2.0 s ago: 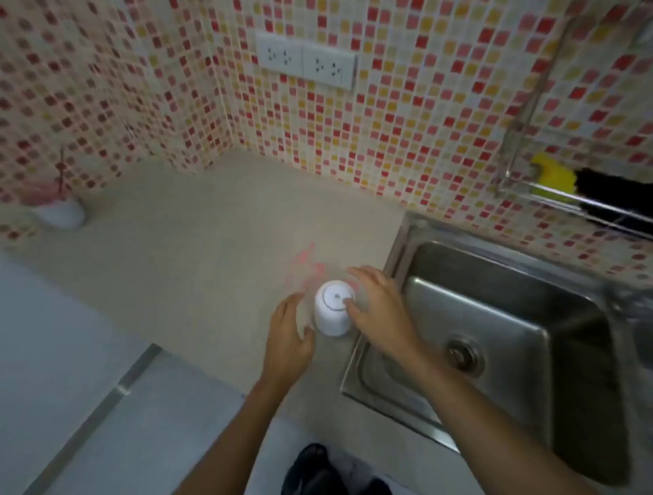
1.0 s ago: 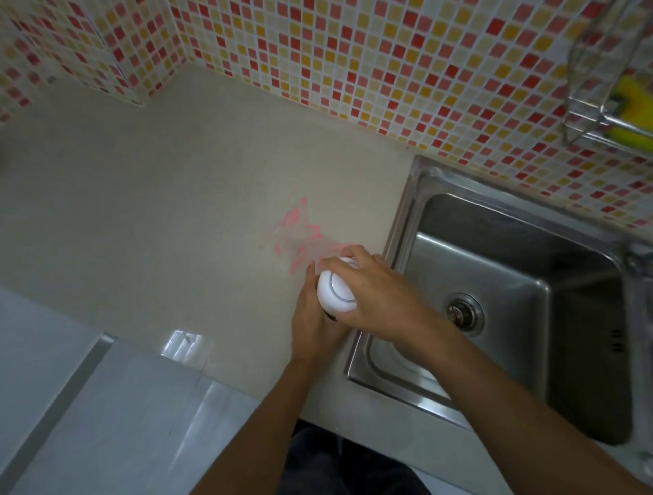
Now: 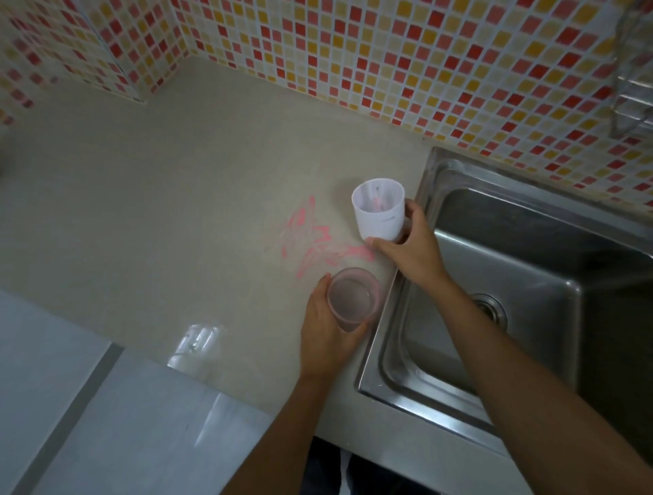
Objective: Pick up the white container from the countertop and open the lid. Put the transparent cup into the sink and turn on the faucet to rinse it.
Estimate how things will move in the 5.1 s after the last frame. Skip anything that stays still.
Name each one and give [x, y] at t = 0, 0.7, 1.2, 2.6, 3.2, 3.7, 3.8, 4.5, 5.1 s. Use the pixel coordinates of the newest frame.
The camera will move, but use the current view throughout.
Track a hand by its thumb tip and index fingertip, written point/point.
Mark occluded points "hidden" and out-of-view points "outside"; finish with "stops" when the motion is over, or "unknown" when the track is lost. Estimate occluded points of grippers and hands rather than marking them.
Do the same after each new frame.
transparent cup: [353, 297] [352, 299] [461, 342] [586, 324] outside outside outside outside outside
left hand: [374, 316]/[327, 274] [376, 321]/[335, 280] [452, 364]/[458, 319] [586, 343]/[574, 307] outside outside outside outside outside
right hand: [368, 241]/[398, 202] [413, 335]/[447, 302] [536, 402]/[566, 385] outside outside outside outside outside outside

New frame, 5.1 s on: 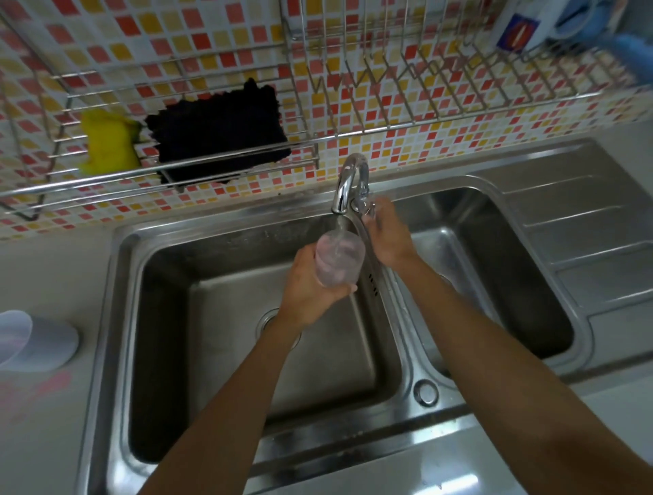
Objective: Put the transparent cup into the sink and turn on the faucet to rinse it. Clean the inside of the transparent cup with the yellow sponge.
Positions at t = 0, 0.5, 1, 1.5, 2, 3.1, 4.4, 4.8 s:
transparent cup: [339, 258] [312, 297] [301, 307] [304, 299] [287, 316] [104, 319] [122, 324] [160, 314]
yellow sponge: [109, 142] [109, 142] [109, 142] [109, 142] [109, 142] [89, 136] [162, 332] [195, 336]
left hand: [356, 288]/[329, 249] [327, 324]/[301, 285] [286, 336]/[283, 293] [275, 334]/[288, 284] [288, 344]/[268, 302] [126, 341]/[74, 300] [121, 344]/[113, 298] [157, 335]/[145, 283]
right hand: [368, 216]/[371, 206] [383, 313]/[387, 280] [384, 320]/[387, 283] [384, 320]/[387, 283] [385, 320]/[388, 283] [53, 152]/[76, 144] [153, 348]/[126, 341] [186, 346]/[159, 338]

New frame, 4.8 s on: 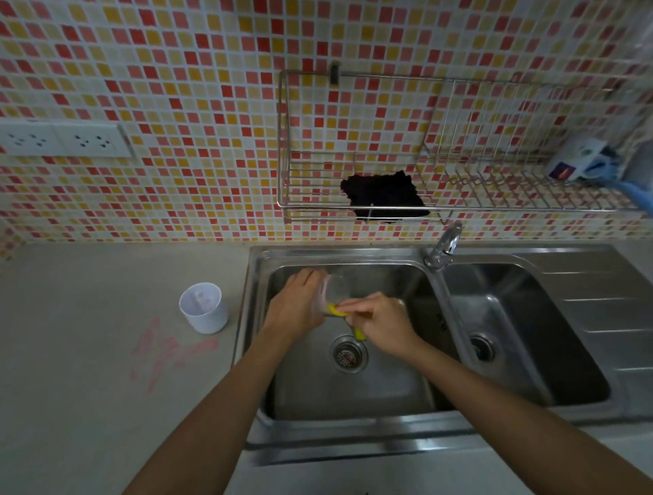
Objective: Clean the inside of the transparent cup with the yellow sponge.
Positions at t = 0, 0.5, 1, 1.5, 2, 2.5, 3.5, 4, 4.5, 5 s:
transparent cup: [332, 295] [355, 309] [359, 301] [356, 308] [358, 302] [359, 293] [361, 284] stops
yellow sponge: [345, 316] [363, 326] [355, 314] [359, 310] [356, 304] [360, 296] [367, 309] [362, 293] stops
left hand: [327, 308]/[326, 273] [350, 331]/[349, 291] [375, 329]/[350, 285] [361, 335]/[354, 287] [360, 327]/[358, 281] [365, 318]/[366, 272] [362, 307]/[361, 265] [364, 309]/[369, 269] [361, 298]/[350, 259] [361, 307]/[357, 262]
right hand: [352, 316]/[338, 307] [379, 330]/[365, 318] [384, 316]/[374, 312] [393, 323]/[368, 318] [394, 322]/[374, 310] [397, 312]/[375, 305] [380, 300]/[367, 294] [386, 304]/[369, 293] [375, 294]/[359, 287] [374, 302]/[360, 295]

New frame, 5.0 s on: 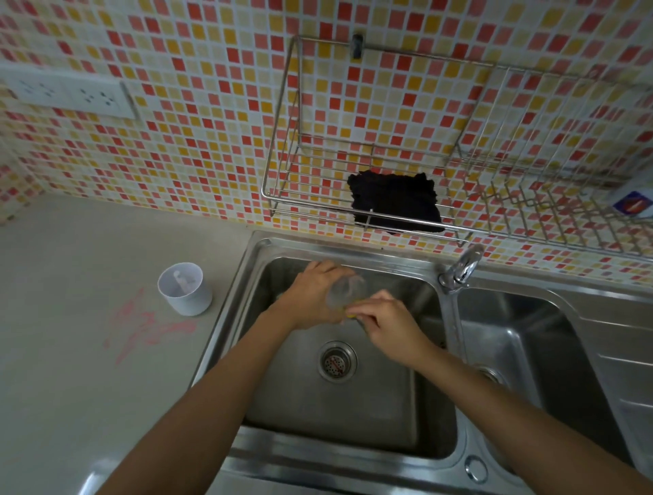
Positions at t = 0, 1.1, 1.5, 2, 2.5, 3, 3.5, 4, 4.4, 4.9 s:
transparent cup: [346, 293] [330, 287] [311, 290] [307, 297] [311, 297] [336, 299] [346, 306] stops
yellow sponge: [353, 309] [334, 302] [319, 294] [317, 302] [316, 308] [346, 302] [355, 336] [342, 328] [342, 321] [354, 308]
left hand: [345, 323]/[352, 271] [330, 318]/[331, 264] [305, 319]/[320, 266] [298, 327]/[315, 271] [307, 332]/[321, 270] [336, 331]/[343, 268] [340, 331]/[355, 278] [338, 335]/[353, 286] [334, 325]/[352, 274] [333, 335]/[348, 275]
right hand: [361, 320]/[346, 309] [346, 312]/[331, 299] [334, 320]/[312, 304] [336, 331]/[309, 313] [327, 328]/[306, 317] [360, 338]/[342, 319] [359, 333]/[341, 321] [359, 332]/[341, 319] [360, 322]/[343, 312] [368, 343]/[347, 322]

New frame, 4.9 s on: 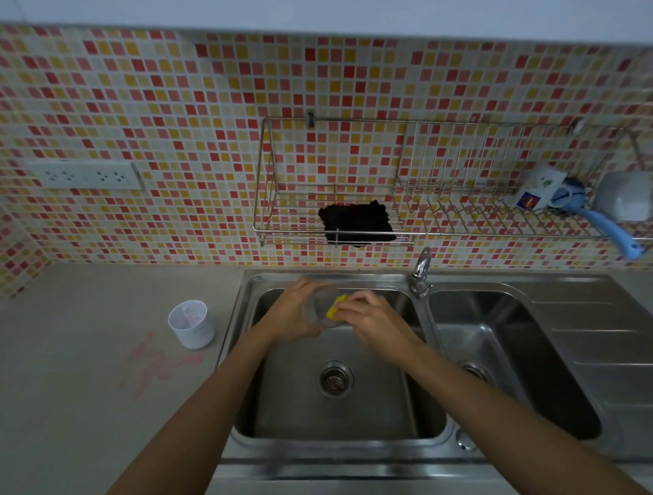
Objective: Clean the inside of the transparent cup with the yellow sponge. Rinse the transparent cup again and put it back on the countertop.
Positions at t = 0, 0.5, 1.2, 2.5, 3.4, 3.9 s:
transparent cup: [329, 306] [321, 297] [319, 306] [290, 288] [400, 303] [407, 311]
yellow sponge: [337, 307] [332, 306] [327, 306] [294, 225] stops
left hand: [323, 331]/[328, 281] [328, 321]/[321, 276] [318, 328]/[318, 284] [300, 306]/[287, 270] [414, 322]/[396, 290] [421, 329]/[401, 299]
right hand: [352, 333]/[332, 318] [346, 319]/[325, 308] [343, 324]/[323, 313] [298, 205]/[296, 200] [415, 297]/[416, 288] [419, 299]/[408, 291]

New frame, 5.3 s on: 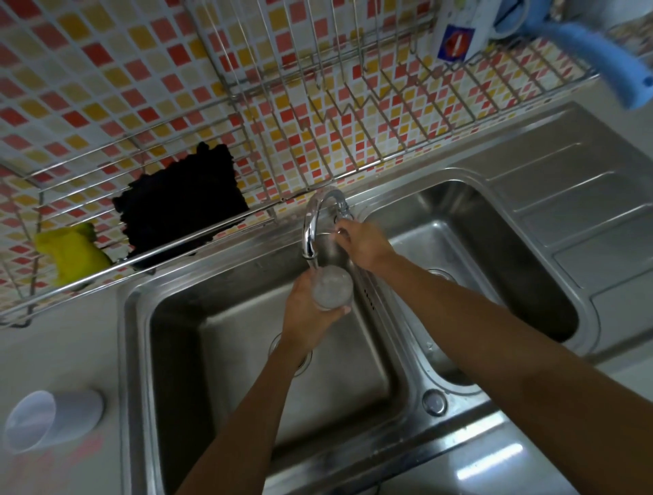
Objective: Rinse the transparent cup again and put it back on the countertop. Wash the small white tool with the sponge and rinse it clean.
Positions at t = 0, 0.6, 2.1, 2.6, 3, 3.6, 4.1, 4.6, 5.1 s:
white cylindrical container: [53, 419] [53, 419] [53, 419] [53, 419] [53, 419] [53, 419] [53, 419] [27, 436] outside
transparent cup: [332, 288] [327, 277] [272, 417] [269, 420] [196, 476] outside stops
small white tool: [31, 424] [31, 424] [31, 424] [31, 424] [31, 424] [31, 424] [31, 424] [31, 425] outside
left hand: [352, 309]/[325, 273] [349, 294]/[319, 262] [293, 438]/[304, 402] [291, 441]/[299, 398] [231, 480]/[178, 461] outside outside [19, 424]/[33, 407] outside
right hand: [336, 233]/[339, 232] [348, 223]/[346, 226] [350, 396]/[352, 371] [349, 399]/[350, 374] [322, 418]/[317, 384] [117, 477]/[122, 434] [23, 470]/[40, 394] [15, 463]/[18, 414] outside

